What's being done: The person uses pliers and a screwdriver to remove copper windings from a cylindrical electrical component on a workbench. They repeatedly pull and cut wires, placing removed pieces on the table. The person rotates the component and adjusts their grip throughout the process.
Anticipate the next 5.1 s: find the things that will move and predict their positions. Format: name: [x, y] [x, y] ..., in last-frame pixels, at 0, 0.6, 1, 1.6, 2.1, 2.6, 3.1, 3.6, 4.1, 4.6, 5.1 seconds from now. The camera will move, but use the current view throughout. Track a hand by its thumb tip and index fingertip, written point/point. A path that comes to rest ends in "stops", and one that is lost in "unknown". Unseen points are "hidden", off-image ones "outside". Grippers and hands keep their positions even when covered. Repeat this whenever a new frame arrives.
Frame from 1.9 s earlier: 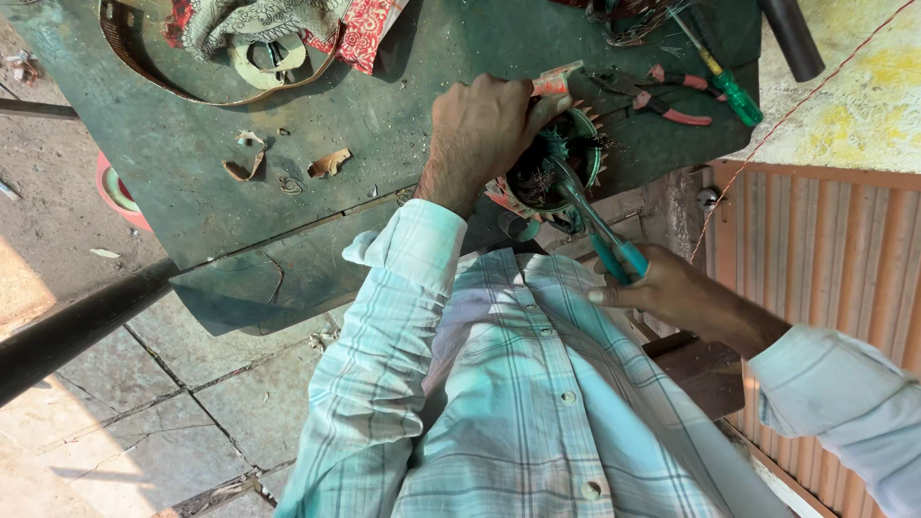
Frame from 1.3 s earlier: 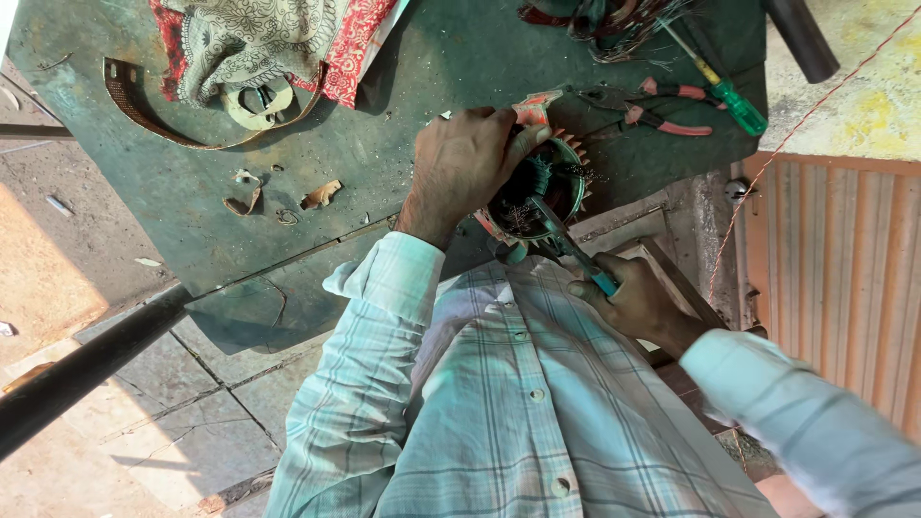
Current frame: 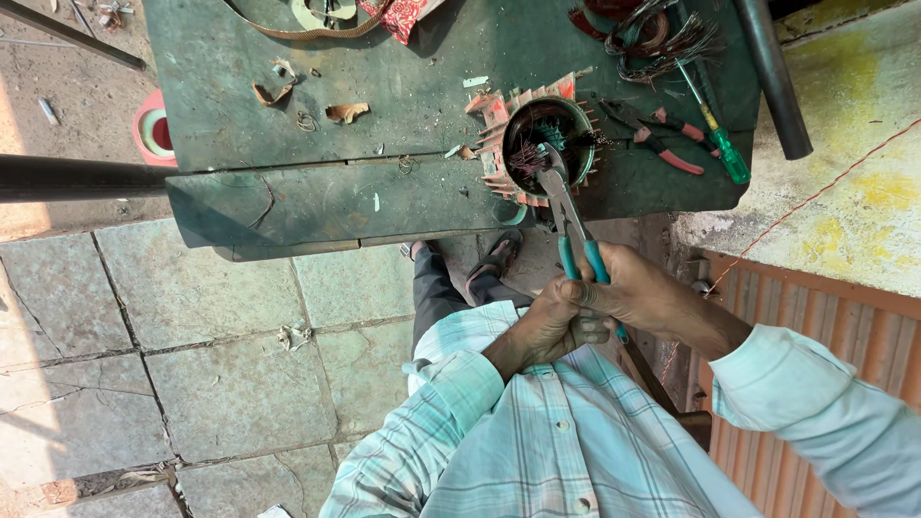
cylindrical finned motor stator: [544, 145] [544, 145] [544, 145] [544, 145] [561, 131] [561, 147] [532, 141] stops
large teal-handled pliers: [573, 235] [576, 234] [589, 227] [586, 227] [596, 218] [584, 237] [580, 214] [609, 199] [578, 222] [575, 213] [591, 233]
left hand: [590, 290]/[598, 294] [580, 293]/[597, 287] [600, 316]/[618, 292] [512, 262]/[513, 254] [585, 90]/[555, 69] [580, 104]/[542, 91] [542, 57]/[504, 32] [603, 281]/[576, 249] [608, 257]/[611, 251] [599, 256]/[583, 271] [475, 175]/[457, 193]
right hand: [575, 291]/[587, 286] [581, 298]/[593, 296] [589, 302]/[632, 296] [587, 258]/[567, 272] [607, 260]/[585, 255] [588, 270]/[587, 271] [574, 256]/[586, 237] [633, 225]/[640, 218] [624, 270]/[600, 256] [596, 257]/[627, 242] [594, 257]/[595, 262]

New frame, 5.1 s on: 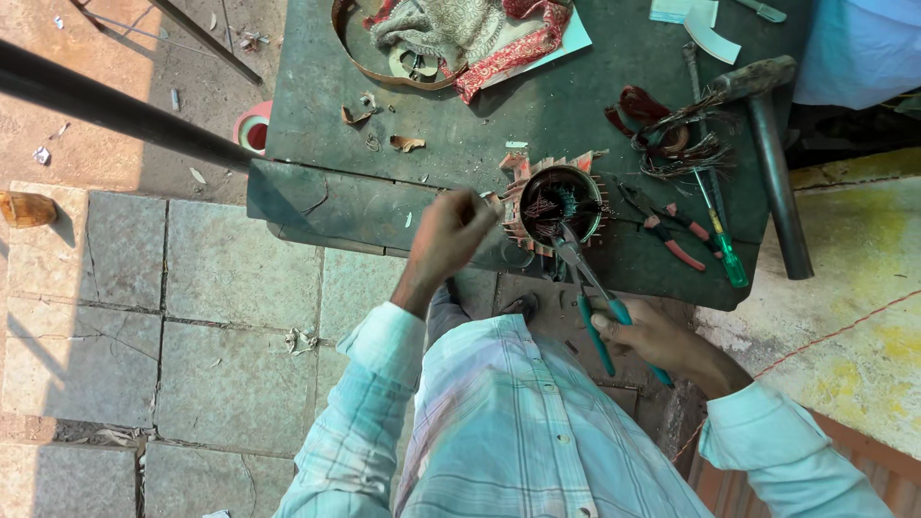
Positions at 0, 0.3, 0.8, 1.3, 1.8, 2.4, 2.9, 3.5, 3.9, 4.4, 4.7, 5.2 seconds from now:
cylindrical finned motor stator: [555, 206] [555, 206] [561, 211] [561, 211] [579, 199] [579, 199] [568, 187] [558, 179] [553, 184] [558, 184] [563, 182] [574, 171]
large teal-handled pliers: [593, 294] [590, 296] [576, 294] [582, 294] [601, 265] [621, 273] [634, 207] [634, 228] stops
green-handled screwdriver: [718, 226] [718, 226] [718, 226] [718, 226] [718, 226] [718, 226] [718, 226] [718, 226] [718, 226] [718, 226] [718, 226] [726, 203]
left hand: [502, 212]/[484, 225] [571, 139]/[556, 123] [556, 142]/[545, 151] [553, 137]/[538, 152] [510, 172]/[502, 164] [509, 221]/[492, 208] [555, 217]/[534, 131] [530, 199]/[538, 136] [540, 204]/[523, 129] [543, 185]/[509, 132] [544, 178]/[519, 128] [543, 215]/[517, 139]
right hand: [592, 318]/[593, 328] [592, 323]/[581, 325] [573, 297]/[563, 301] [591, 314]/[589, 300] [613, 294]/[604, 268] [650, 302]/[632, 278] [665, 195]/[671, 167] [554, 205]/[598, 134] [567, 179]/[621, 125] [592, 175]/[639, 124] [617, 197]/[642, 161] [732, 253]/[746, 228]

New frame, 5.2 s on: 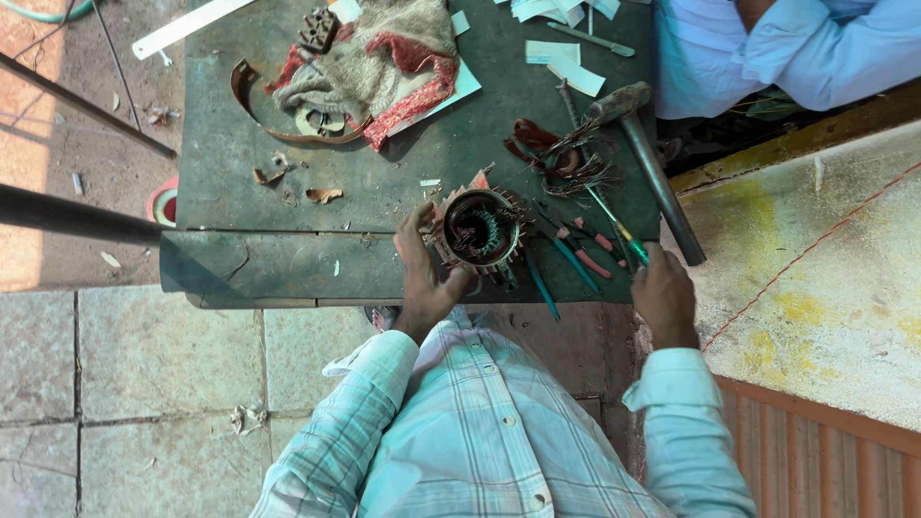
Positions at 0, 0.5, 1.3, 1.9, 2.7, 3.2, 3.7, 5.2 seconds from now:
green-handled screwdriver: [622, 230] [585, 263] [527, 207] [559, 266] [546, 226] [568, 227] [592, 222] [570, 254]
left hand: [464, 267]/[428, 205] [469, 169]/[449, 153] [468, 169]/[455, 163] [463, 172]/[448, 168] stops
right hand: [638, 271]/[645, 248] [625, 289]/[627, 263] [591, 222]/[564, 202] [582, 300]/[593, 279] [570, 241]/[566, 232] [588, 235]/[578, 224] [596, 259]/[592, 235] [575, 280]/[575, 260]

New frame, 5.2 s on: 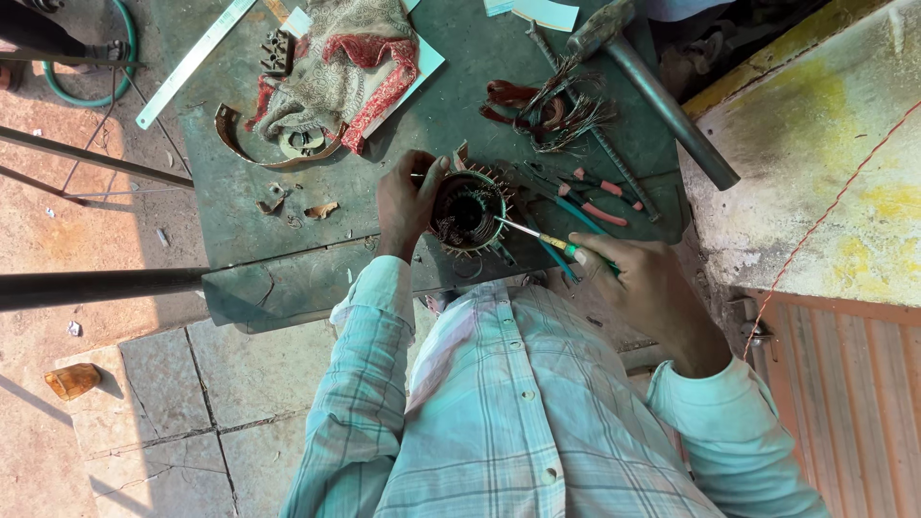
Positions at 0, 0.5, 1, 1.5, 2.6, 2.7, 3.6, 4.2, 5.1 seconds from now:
large teal-handled pliers: [558, 227] [558, 227] [558, 227] [558, 227] [558, 227] [558, 227] [620, 226] [543, 243] [509, 255]
green-handled screwdriver: [553, 242] [508, 245] [525, 268] [528, 266] [673, 176] [659, 165] [647, 170] stops
left hand: [448, 160]/[432, 162] [445, 161]/[434, 164] [466, 170]/[443, 171] [461, 169]/[441, 170] [405, 176]/[393, 168] [395, 206]/[383, 194] [566, 284]/[552, 265] [577, 250]/[592, 252] [541, 278]/[545, 297]
right hand: [577, 259]/[575, 236] [527, 240]/[539, 248] [582, 304]/[547, 273] [543, 292]/[548, 263] [716, 206]/[714, 191] [684, 206]/[687, 186] [645, 261]/[639, 240] [556, 233]/[555, 222] [564, 273]/[559, 239]

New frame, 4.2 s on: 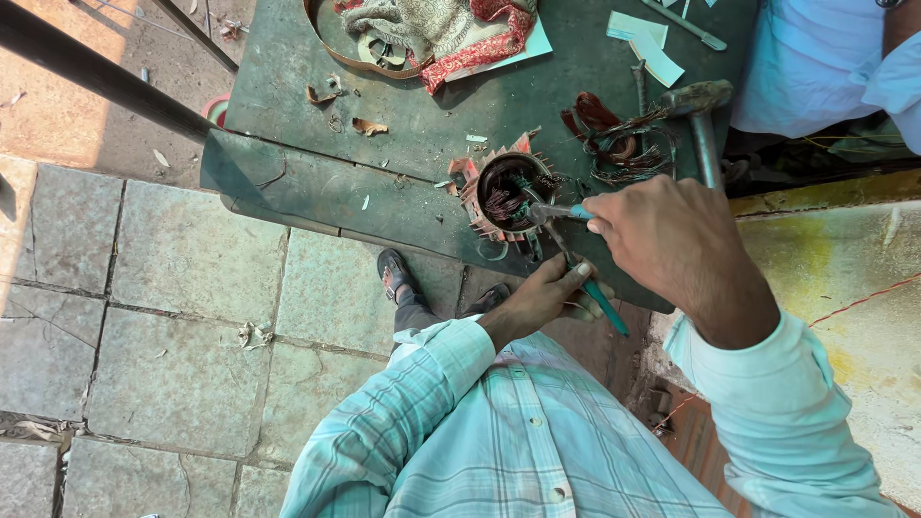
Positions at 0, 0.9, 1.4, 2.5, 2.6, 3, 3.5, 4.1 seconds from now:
cylindrical finned motor stator: [509, 191] [509, 191] [507, 186] [508, 190] [509, 188] [504, 191] [515, 211] [523, 222]
large teal-handled pliers: [568, 235] [523, 218] [525, 214] [541, 226] stops
left hand: [580, 264]/[590, 274] [546, 270]/[537, 292] [521, 235]/[512, 214] [523, 236]/[521, 220] [522, 238]/[520, 218] [504, 247]/[517, 233] [513, 135]/[509, 135] [531, 164]/[507, 166]
right hand: [592, 226]/[592, 217] [575, 271]/[580, 240] [576, 268]/[580, 252] [575, 273]/[585, 252] [576, 273]/[586, 252] [583, 272]/[583, 248] [578, 281]/[578, 260] [558, 326]/[580, 322]

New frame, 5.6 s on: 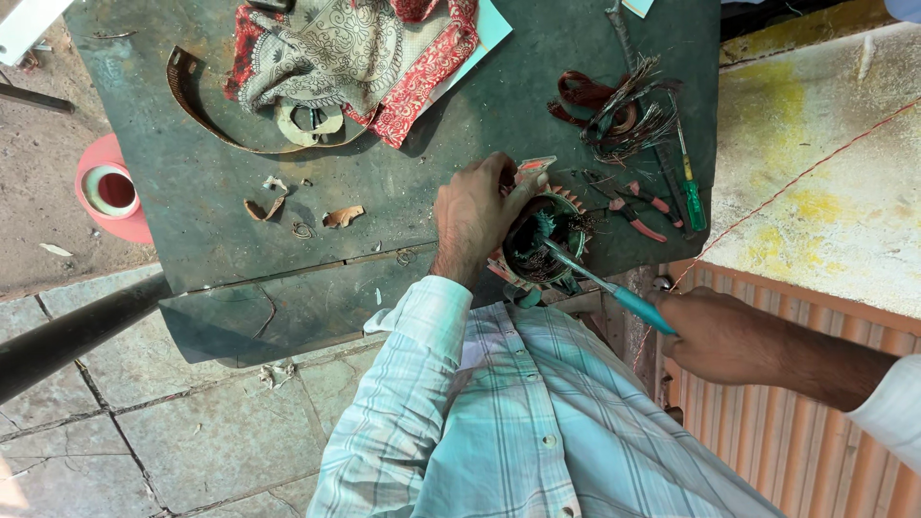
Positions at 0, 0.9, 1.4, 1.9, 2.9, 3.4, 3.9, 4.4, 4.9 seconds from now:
large teal-handled pliers: [607, 286] [606, 284] [591, 278] [587, 281] [589, 287] [586, 296] [597, 294] [599, 289] [592, 280]
left hand: [547, 178]/[508, 174] [511, 251]/[533, 231] [512, 247]/[533, 233] [501, 249]/[516, 246] [555, 181]/[515, 180] [564, 186]/[520, 179] [573, 277]/[555, 271] [632, 352]/[617, 289] [606, 304]/[625, 295]
right hand: [671, 346]/[664, 325] [662, 339]/[653, 312] [654, 338]/[645, 304] [636, 337]/[630, 301] [602, 346]/[609, 311] [591, 327]/[598, 305] [606, 320]/[613, 291] [634, 346]/[597, 306] [621, 342]/[615, 311]

